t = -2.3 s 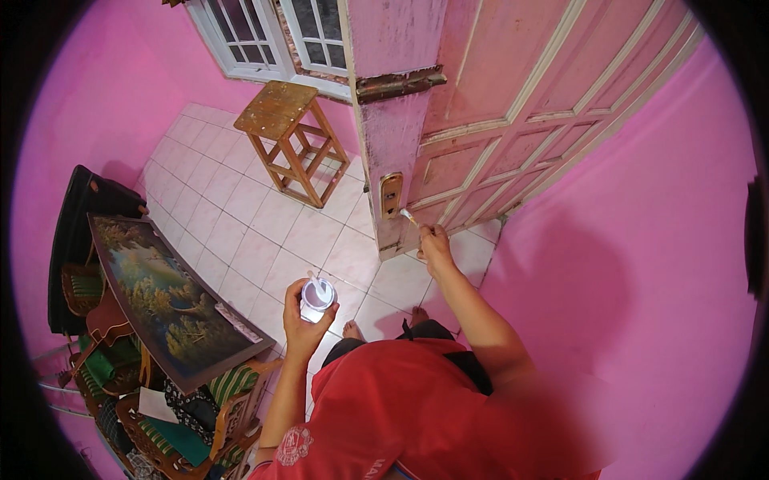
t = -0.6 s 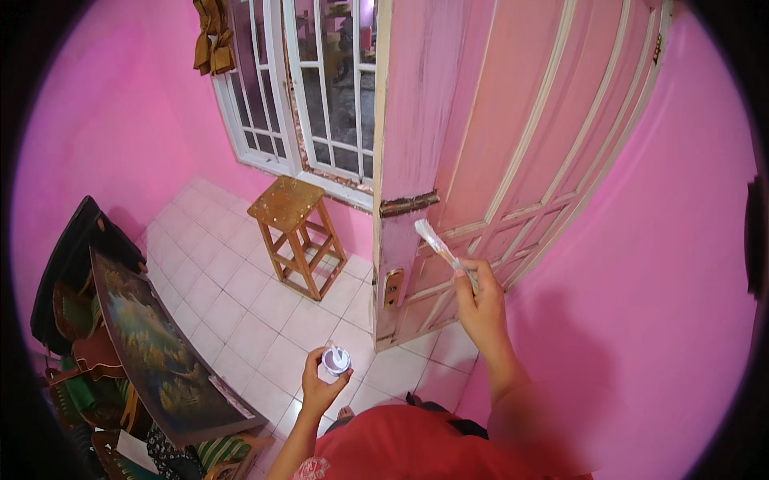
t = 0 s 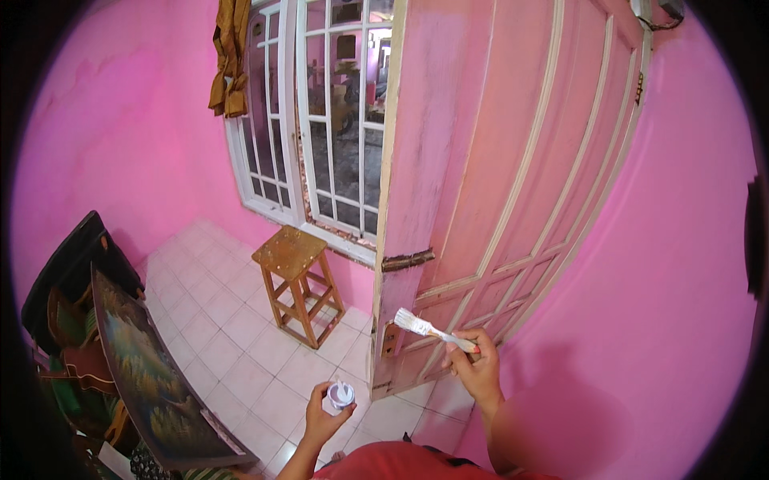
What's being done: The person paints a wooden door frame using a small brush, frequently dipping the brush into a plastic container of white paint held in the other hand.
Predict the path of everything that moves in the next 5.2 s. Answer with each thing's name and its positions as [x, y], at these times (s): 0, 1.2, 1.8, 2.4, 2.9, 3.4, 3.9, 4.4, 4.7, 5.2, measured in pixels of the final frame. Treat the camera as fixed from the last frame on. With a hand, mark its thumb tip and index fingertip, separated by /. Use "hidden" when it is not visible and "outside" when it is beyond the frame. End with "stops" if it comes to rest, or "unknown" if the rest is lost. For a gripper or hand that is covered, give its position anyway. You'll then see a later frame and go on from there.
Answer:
small paintbrush: [437, 334] [433, 354] [434, 380] [433, 385] [426, 381] [414, 392] [383, 402] [379, 400] [386, 399] [400, 395]
small plastic paint container with stir stick: [340, 397] [331, 397] [331, 399] [356, 407] [361, 405] [371, 401] [371, 402] [371, 402] [375, 400] [380, 398]
left hand: [355, 407]/[333, 387] [347, 406]/[325, 384] [340, 410]/[325, 382] [367, 417]/[351, 392] [371, 412]/[359, 393] [377, 408]/[368, 393] [377, 410]/[371, 393] [377, 409]/[370, 393] [380, 408]/[373, 392] [385, 405]/[378, 388]
right hand: [450, 345]/[454, 336] [446, 356]/[448, 353] [448, 383]/[450, 379] [444, 389]/[445, 386] [436, 386]/[438, 383] [428, 394]/[428, 389] [388, 404]/[388, 399] [381, 402]/[382, 399] [389, 400]/[391, 397] [415, 390]/[413, 392]

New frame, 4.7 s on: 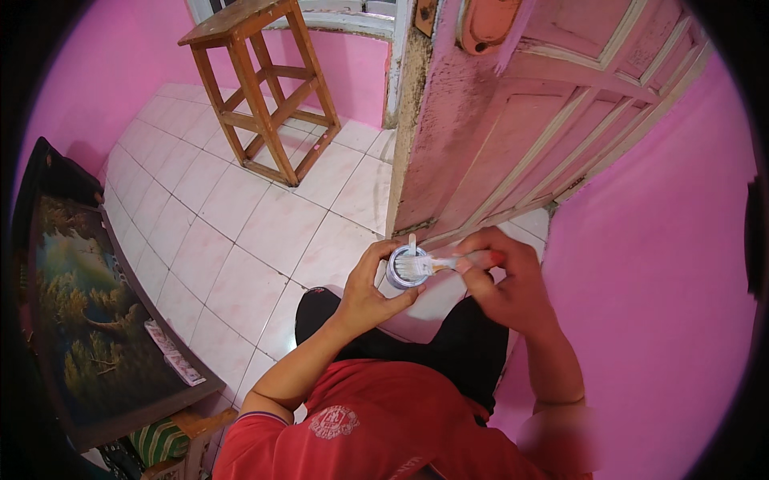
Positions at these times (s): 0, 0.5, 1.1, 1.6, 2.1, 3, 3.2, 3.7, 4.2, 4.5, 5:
small paintbrush: [448, 263] [476, 250] [525, 187] [564, 109] [550, 101] [522, 160] [523, 132] [520, 136] [520, 132] [514, 163] [518, 154]
small plastic paint container with stir stick: [407, 269] [419, 260] [409, 260] [384, 272] [384, 276] [381, 281] [381, 281] [380, 281] [380, 283] [373, 287] [370, 289]
left hand: [419, 289]/[402, 245] [431, 281]/[414, 234] [423, 281]/[404, 238] [402, 291]/[381, 253] [401, 294]/[381, 256] [398, 298]/[378, 262] unknown
right hand: [461, 266]/[463, 256] [518, 237]/[510, 241] [567, 188]/[559, 198] [599, 123]/[596, 134] [567, 110]/[569, 127] [538, 153]/[550, 175] [532, 128]/[545, 150] [530, 130]/[546, 149] [533, 127]/[547, 147] [534, 159]/[548, 174] [533, 164]/[545, 179]

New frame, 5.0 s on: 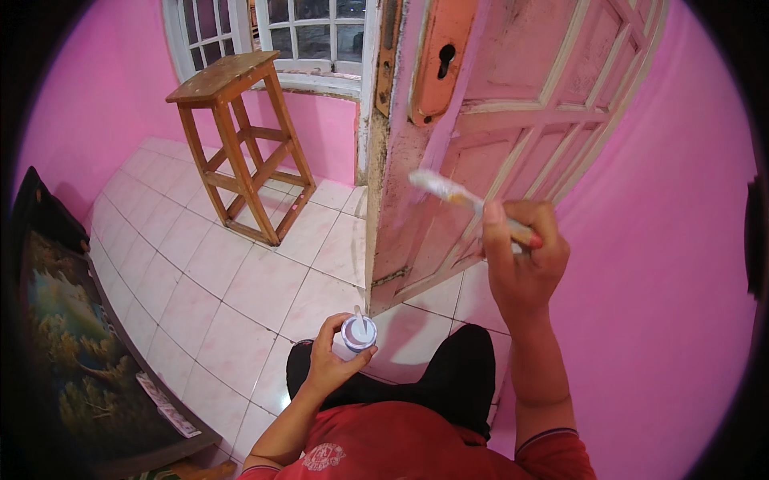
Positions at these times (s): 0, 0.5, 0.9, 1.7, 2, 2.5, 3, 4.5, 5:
small paintbrush: [470, 202] [463, 212] [410, 316] [419, 301] [425, 297] [455, 254] [462, 197] [446, 190] [455, 200]
small plastic paint container with stir stick: [357, 335] [358, 328] [370, 321] [372, 317] [375, 311] [374, 309] [358, 323] [347, 333] [349, 333]
left hand: [373, 350]/[353, 318] [375, 343]/[353, 310] [387, 338]/[365, 299] [387, 334]/[366, 296] [390, 328]/[368, 289] [388, 326]/[368, 290] [374, 338]/[353, 305] [365, 348]/[344, 315] [367, 349]/[345, 315]
right hand: [483, 208]/[496, 219] [488, 217]/[494, 219] [425, 320]/[424, 301] [445, 287]/[441, 286] [461, 278]/[455, 289] [502, 246]/[496, 262] [491, 202]/[494, 214] [456, 193]/[472, 204] [464, 232]/[484, 224]

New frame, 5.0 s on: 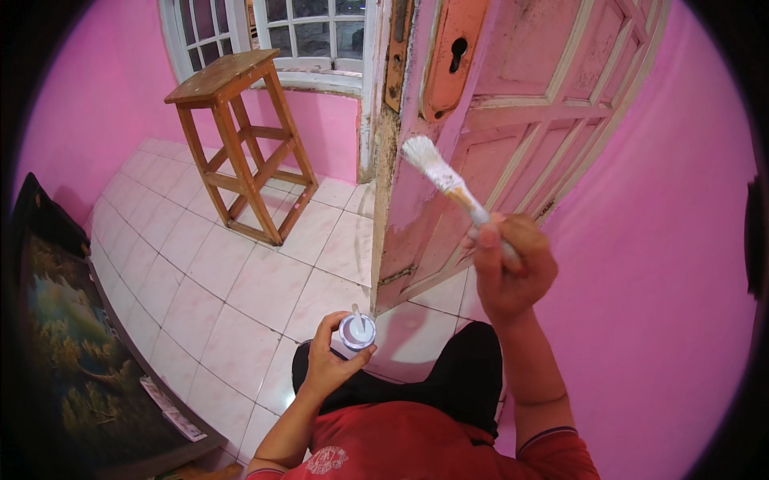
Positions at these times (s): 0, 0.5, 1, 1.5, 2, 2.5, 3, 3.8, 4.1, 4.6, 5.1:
small paintbrush: [461, 198] [456, 201] [479, 175] [457, 196] [455, 222] [487, 156] [447, 184] [436, 228] [447, 251] [444, 224] [444, 227]
right hand: [470, 230]/[491, 222] [464, 234]/[486, 220] [498, 202]/[510, 197] [466, 229]/[489, 220] [464, 242]/[479, 238] [498, 165]/[513, 179] [448, 185]/[471, 194] [440, 225]/[456, 234] [458, 253]/[468, 256] [455, 235]/[467, 238] [459, 243]/[469, 243]

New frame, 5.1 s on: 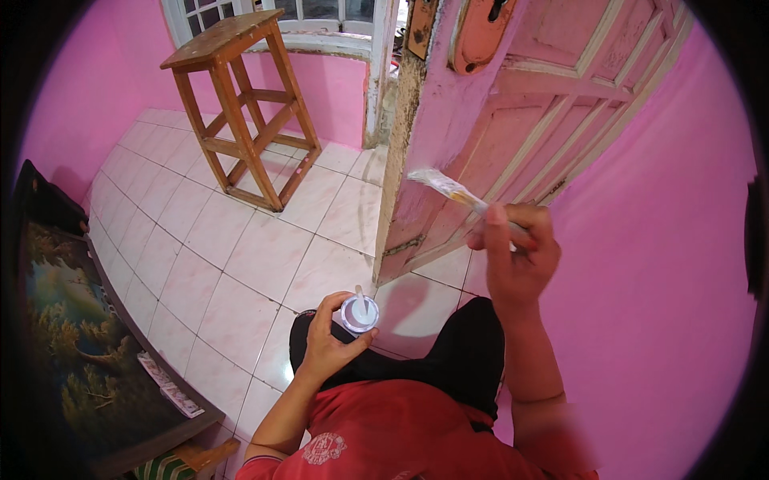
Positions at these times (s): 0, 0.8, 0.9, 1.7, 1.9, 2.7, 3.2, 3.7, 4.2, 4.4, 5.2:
small paintbrush: [467, 199] [457, 219] [455, 234] [457, 212] [467, 223] [462, 215] [469, 229] [494, 183] [471, 203] [494, 174] [483, 193]
right hand: [484, 218]/[494, 219] [476, 248]/[476, 221] [473, 256]/[471, 230] [469, 245]/[468, 220] [486, 250]/[488, 225] [469, 232]/[467, 217] [478, 236]/[480, 224] [513, 186]/[509, 186] [486, 199]/[481, 198] [516, 171]/[510, 170] [496, 204]/[499, 198]

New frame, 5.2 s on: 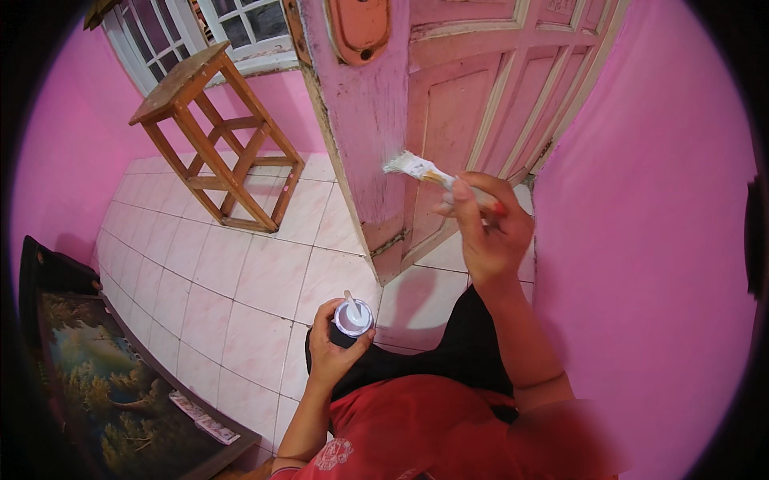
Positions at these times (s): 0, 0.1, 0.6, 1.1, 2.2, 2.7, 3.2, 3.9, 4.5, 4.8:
small paintbrush: [440, 179] [444, 197] [432, 195] [414, 224] [421, 236] [431, 226] [429, 210] [434, 213] [395, 311] [388, 310]
small plastic paint container with stir stick: [351, 320] [352, 320] [351, 321] [354, 322] hidden [357, 325] [357, 326] [358, 322] [369, 307] [371, 309]
right hand: [455, 188]/[459, 180] [453, 210]/[462, 198] [437, 207]/[446, 196] [411, 229]/[422, 222] [419, 239]/[430, 234] [434, 229]/[442, 224] [431, 221]/[443, 214] [442, 225]/[453, 217] [405, 320]/[406, 305] [393, 318]/[394, 303]

